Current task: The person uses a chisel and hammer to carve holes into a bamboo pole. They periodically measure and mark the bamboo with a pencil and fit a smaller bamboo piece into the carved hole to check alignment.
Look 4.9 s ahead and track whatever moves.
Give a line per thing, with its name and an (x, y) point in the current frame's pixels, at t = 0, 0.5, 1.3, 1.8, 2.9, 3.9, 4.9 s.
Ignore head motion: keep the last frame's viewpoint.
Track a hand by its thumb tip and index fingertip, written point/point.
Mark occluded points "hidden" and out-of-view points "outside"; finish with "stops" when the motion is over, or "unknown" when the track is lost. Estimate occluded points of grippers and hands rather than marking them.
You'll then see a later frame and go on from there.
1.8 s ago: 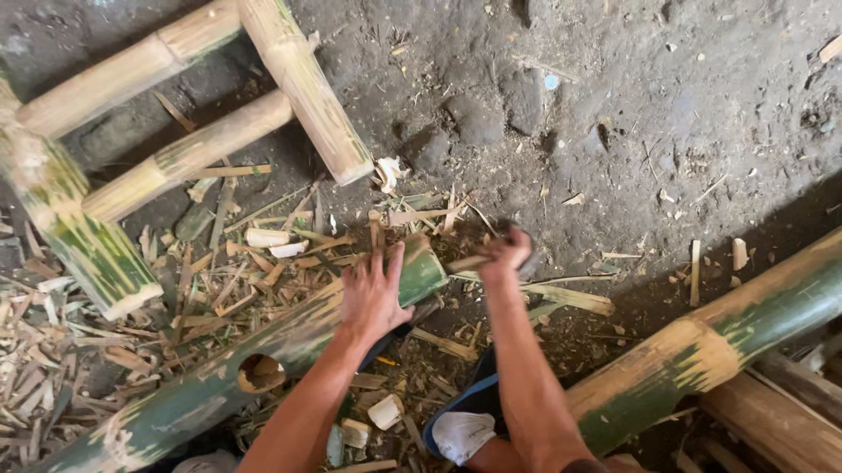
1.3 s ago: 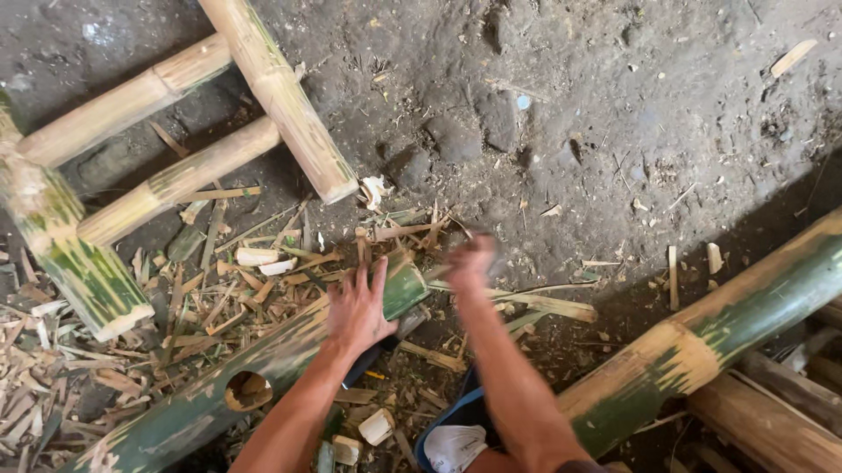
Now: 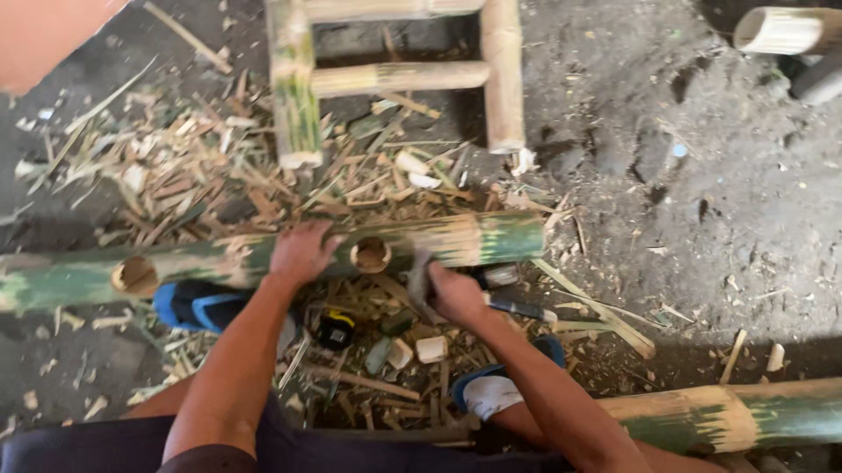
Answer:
long green bamboo pole with holes: (197, 267) (187, 267) (297, 245) (318, 263) stops
ladder-shaped bamboo frame: (397, 46) (397, 46) (397, 46) (397, 46) (436, 69) (437, 166) (414, 167)
claw hammer: (474, 297) (433, 322) (433, 322) (433, 322) (433, 322) (433, 322) (443, 320)
left hand: (342, 241)/(333, 225) (310, 270)/(318, 221) (439, 265)/(443, 203) (357, 153)/(310, 118) (320, 240)/(253, 202) (295, 263)/(244, 213) (489, 232)/(470, 175)
right hand: (434, 291)/(436, 276) (371, 291)/(364, 266) (493, 248)/(485, 199) (444, 173)/(457, 162) (443, 130)/(433, 120) (429, 225)/(418, 200) (452, 332)/(443, 307)

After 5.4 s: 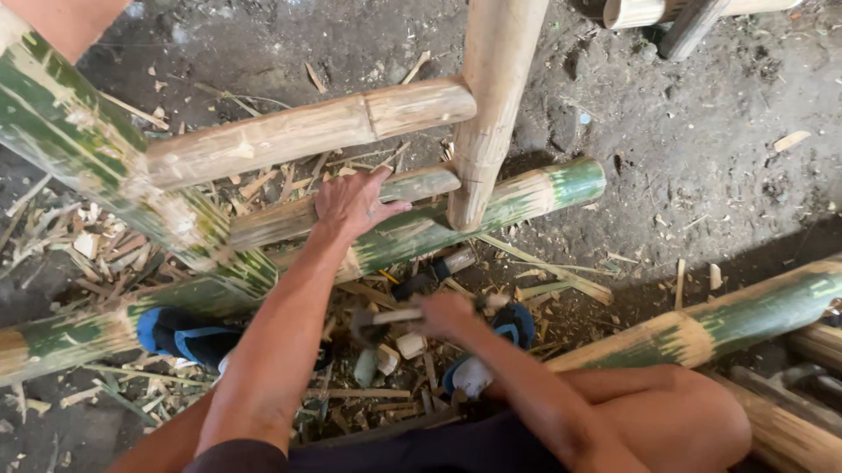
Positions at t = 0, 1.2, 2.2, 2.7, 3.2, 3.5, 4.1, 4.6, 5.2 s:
ladder-shaped bamboo frame: (322, 164) (328, 194) (322, 201) (321, 198) (345, 195) (358, 178) (360, 188) (357, 179) (340, 187)
claw hammer: (421, 313) (496, 271) (645, 68) (567, 211) (517, 294) (371, 179) outside (394, 294) (416, 335)
left hand: (410, 212)/(385, 176) (388, 221)/(387, 175) (411, 223)/(401, 185) (401, 221)/(392, 184) (399, 234)/(378, 178) (320, 247)/(303, 204) (307, 261)/(301, 208) (301, 250)/(291, 207) (278, 253)/(281, 243)
right hand: (414, 329)/(424, 314) (486, 276)/(501, 277) (689, 133)/(697, 104) (581, 222)/(577, 210) (505, 303)/(505, 294) (390, 196)/(402, 183) (81, 174)/(52, 123) (383, 303)/(389, 293) (412, 302)/(419, 293)

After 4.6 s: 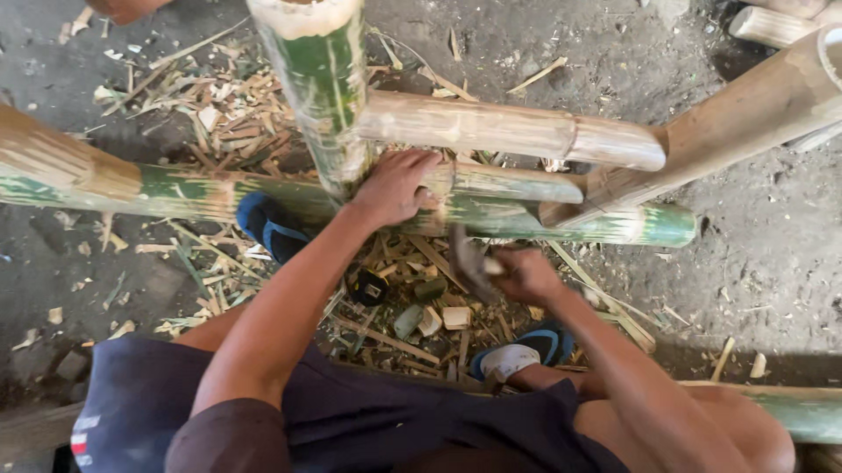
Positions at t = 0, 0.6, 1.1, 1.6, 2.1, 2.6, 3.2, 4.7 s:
ladder-shaped bamboo frame: (500, 152) (497, 152) (475, 147) (469, 143) (471, 139) (474, 135) (485, 137) (443, 267)
claw hammer: (497, 267) (482, 312) stops
yellow pencil: hidden hidden (420, 271) (365, 245) (344, 241) (352, 236) (380, 230) (364, 185)
left hand: (429, 194)/(436, 154) (421, 189)/(428, 181) (361, 109)/(364, 96) (370, 140)/(315, 58) (368, 140)/(309, 61) (367, 138)/(311, 62) (374, 141)/(318, 63) (302, 288)/(353, 232)
right hand: (484, 271)/(488, 264) (473, 283)/(482, 278) (432, 281)/(419, 276) (353, 247)/(349, 231) (329, 233)/(328, 215) (340, 227)/(336, 214) (372, 226)/(367, 218) (361, 189)/(360, 187)

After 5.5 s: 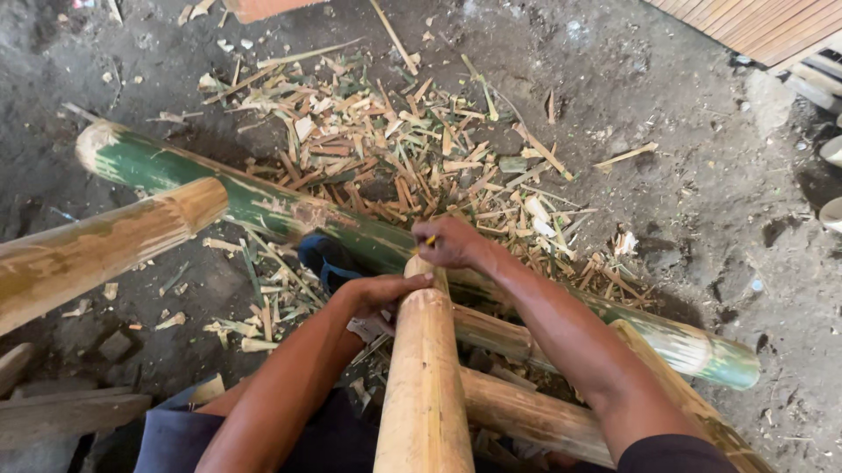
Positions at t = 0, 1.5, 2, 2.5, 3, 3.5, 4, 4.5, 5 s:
ladder-shaped bamboo frame: (520, 381) (524, 399) (552, 416) outside (612, 403) (643, 313) (656, 316) stops
yellow pencil: (429, 242) (469, 279) (480, 259) (575, 264) outside (740, 430) (634, 356) (655, 373) (665, 397)
left hand: (429, 275)/(433, 300) (402, 301)/(410, 294) (433, 299)/(449, 270) outside (640, 436)/(722, 415) (764, 370)/(838, 336) (755, 371)/(829, 332) (746, 366)/(820, 328) (743, 367)/(814, 325)
right hand: (424, 250)/(429, 244) (459, 286)/(467, 285) (475, 263)/(478, 262) (565, 266)/(571, 257) outside (734, 435)/(724, 404) (627, 360)/(642, 345) (649, 380)/(658, 364) (658, 380)/(655, 369)

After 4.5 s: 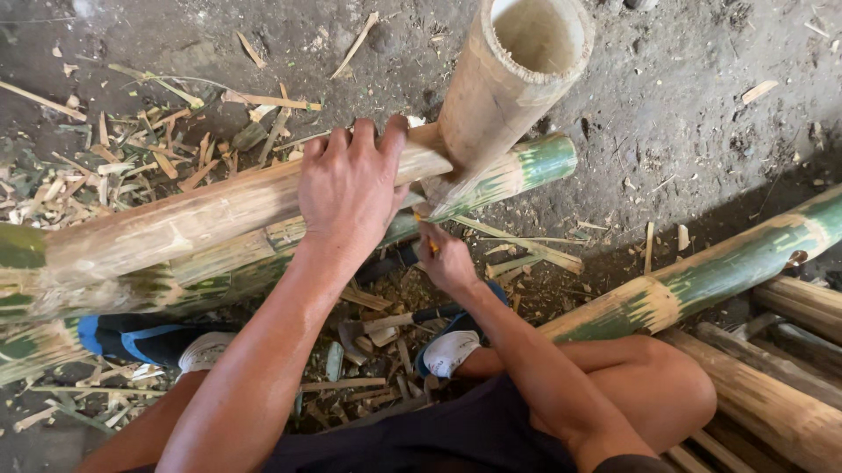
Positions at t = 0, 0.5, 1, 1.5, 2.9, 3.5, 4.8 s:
ladder-shaped bamboo frame: (257, 230) (261, 236) (256, 232) (299, 292) (370, 289) (286, 252) (137, 410)
yellow pencil: (426, 234) (462, 241) (469, 237) (482, 155) (469, 184) (538, 178) (623, 262)
left hand: (400, 195)/(390, 125) (403, 197)/(389, 125) (407, 193)/(394, 125) (433, 268)/(437, 245) (448, 310)/(447, 280) (430, 199)/(416, 138) outside
right hand: (426, 243)/(423, 225) (445, 234)/(442, 225) (457, 231)/(448, 222) (477, 153)/(474, 166) (455, 194)/(458, 200) (538, 152)/(530, 141) (576, 264)/(585, 219)

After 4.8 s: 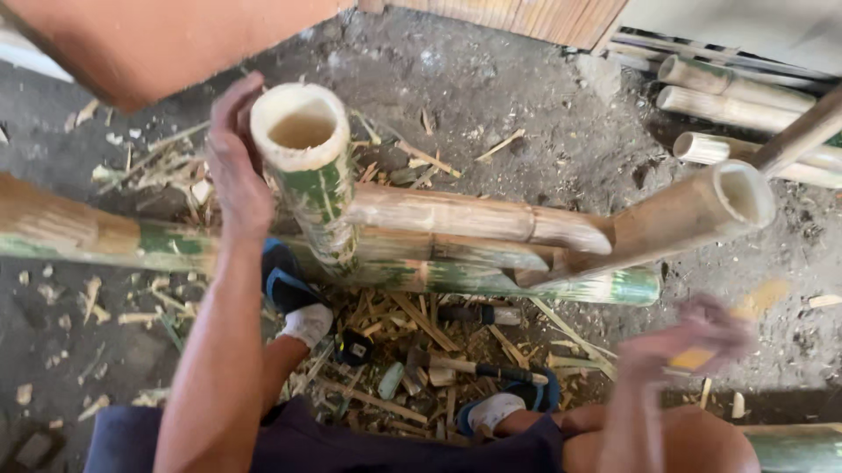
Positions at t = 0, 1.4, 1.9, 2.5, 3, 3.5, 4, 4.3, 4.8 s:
long green bamboo pole with holes: (355, 269) (355, 269) (355, 269) (366, 270) (369, 280) (391, 280) stops
ladder-shaped bamboo frame: (474, 234) (469, 202) (492, 171) (446, 136) stops
claw hammer: (471, 368) (471, 368) (471, 368) (471, 368) (471, 368) (471, 368) (471, 368) (502, 359) (531, 312)
yellow pencil: (726, 326) (481, 166) (522, 135) (447, 249) (447, 269) (441, 337) (487, 354) (496, 346) (496, 346)
chisel with dark grip: (479, 314) (479, 314) (479, 314) (479, 314) (479, 314) (479, 314) (479, 314) (488, 310) (448, 272)
left hand: (208, 133)/(249, 83) (362, 238)/(295, 189) (384, 219)/(341, 176) (348, 251)/(338, 226) (338, 264)/(336, 248) (388, 263)/(391, 255) (471, 343)/(486, 318) (484, 322)/(502, 309) (434, 285)/(445, 252)
right hand: (689, 314)/(697, 290) (437, 204)/(456, 154) (483, 168)/(499, 120) (428, 270)/(434, 228) (436, 296)/(435, 250) (455, 342)/(432, 326) (508, 361)/(484, 353) (478, 380)/(470, 360) (534, 327)/(517, 316)

